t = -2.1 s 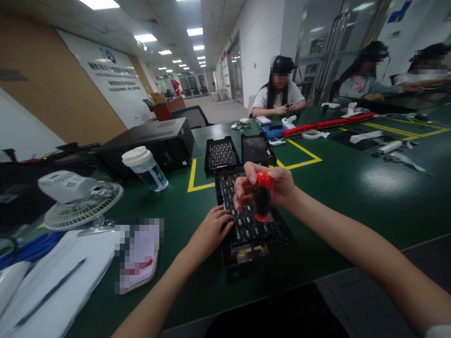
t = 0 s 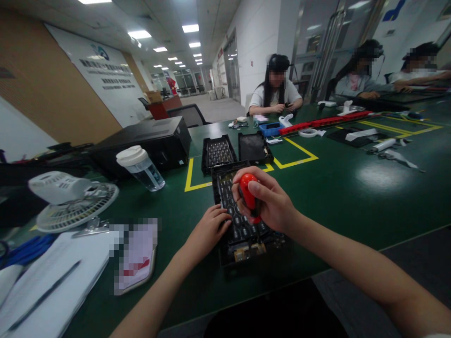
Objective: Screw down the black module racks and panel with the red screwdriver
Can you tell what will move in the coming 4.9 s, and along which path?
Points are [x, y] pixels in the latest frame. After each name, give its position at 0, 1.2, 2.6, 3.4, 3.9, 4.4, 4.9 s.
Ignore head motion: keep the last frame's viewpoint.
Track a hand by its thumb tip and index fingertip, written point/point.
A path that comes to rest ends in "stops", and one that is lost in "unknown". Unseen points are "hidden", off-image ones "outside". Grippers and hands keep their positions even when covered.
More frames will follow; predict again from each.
red and black screwdriver: [252, 203] [268, 207] [256, 200] [255, 203] [256, 202] [259, 201] [269, 199]
right hand: [232, 177]/[221, 178] [254, 180]/[245, 176] [241, 174]/[232, 184] [235, 178]/[226, 190] [233, 176]/[228, 182] [229, 175]/[229, 179] [238, 174]/[239, 179]

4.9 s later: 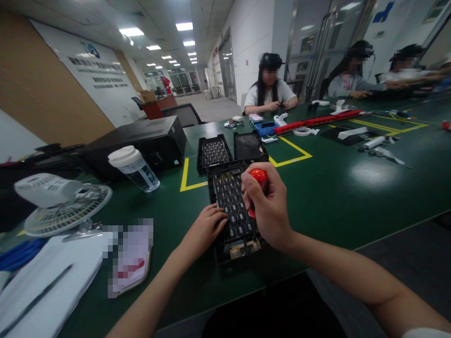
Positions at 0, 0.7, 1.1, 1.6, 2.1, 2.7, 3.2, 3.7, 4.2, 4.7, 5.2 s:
red and black screwdriver: [256, 194] [254, 200] [246, 204] [245, 199] [245, 199] [246, 198] [250, 198] [245, 204] [245, 202] [249, 201] [253, 196]
right hand: [226, 171]/[228, 175] [243, 168]/[225, 172] [232, 179]/[215, 180] [233, 173]/[223, 181] [227, 180]/[224, 193] [224, 175]/[225, 190] [218, 175]/[221, 185] [207, 184]/[215, 191] [208, 175]/[216, 186] [210, 180]/[218, 189] [215, 170]/[219, 178]

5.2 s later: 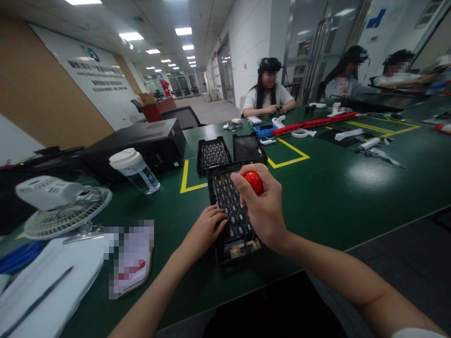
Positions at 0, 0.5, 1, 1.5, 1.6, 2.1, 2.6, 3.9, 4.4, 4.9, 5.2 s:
right hand: [216, 169]/[220, 177] [233, 162]/[217, 172] [232, 163]/[222, 172] [229, 171]/[227, 188] [230, 171]/[230, 188] [229, 167]/[225, 182] [227, 167]/[219, 184] [230, 174]/[223, 183] [227, 178]/[225, 179] [223, 177]/[230, 178] [219, 181]/[228, 178]

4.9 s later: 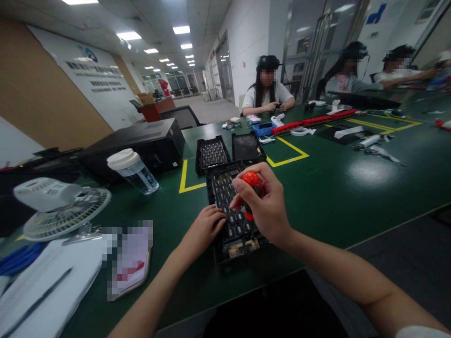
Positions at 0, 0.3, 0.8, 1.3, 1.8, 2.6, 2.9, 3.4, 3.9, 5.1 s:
red and black screwdriver: [250, 197] [247, 197] [244, 198] [242, 194] [241, 195] [241, 196] [240, 193] [239, 198] [241, 196] [235, 205]
right hand: [216, 177]/[224, 178] [212, 181]/[222, 178] [229, 163]/[210, 175] [223, 161]/[216, 168] [214, 164]/[205, 176] [216, 172]/[215, 193] [213, 165]/[210, 183] [206, 171]/[201, 185] [211, 169]/[206, 177] [209, 179]/[195, 191]

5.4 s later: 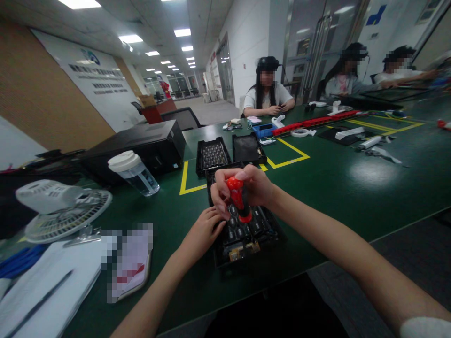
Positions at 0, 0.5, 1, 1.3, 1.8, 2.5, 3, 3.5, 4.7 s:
red and black screwdriver: [240, 203] [240, 200] [233, 202] [237, 200] [241, 203] [241, 203] [239, 201] [249, 196] [267, 186]
left hand: [206, 218]/[210, 216] [205, 218]/[209, 216] [206, 218]/[210, 214] [206, 218]/[210, 216] [206, 218]/[210, 216] [207, 219]/[210, 216] [206, 218]/[210, 216] [206, 219]/[210, 216] [217, 229]/[222, 225]
right hand: [222, 171]/[213, 188] [218, 171]/[216, 183] [205, 177]/[202, 201] [210, 173]/[209, 195] [213, 175]/[210, 195] [213, 173]/[209, 191] [208, 172]/[207, 189] [212, 186]/[216, 181] [244, 153]/[247, 151]

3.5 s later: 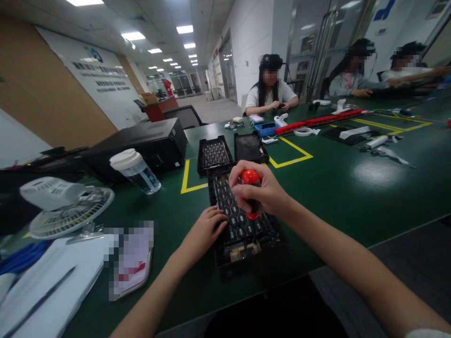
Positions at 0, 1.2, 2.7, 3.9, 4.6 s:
red and black screwdriver: [252, 198] [271, 188] [271, 185] [273, 186] [271, 194]
left hand: [208, 219]/[211, 217] [219, 230]/[223, 226] [220, 227]/[222, 224] stops
right hand: [214, 187]/[218, 182] [247, 153]/[251, 151] [264, 148]/[267, 149] [271, 151]/[273, 151] [269, 162]/[273, 161]

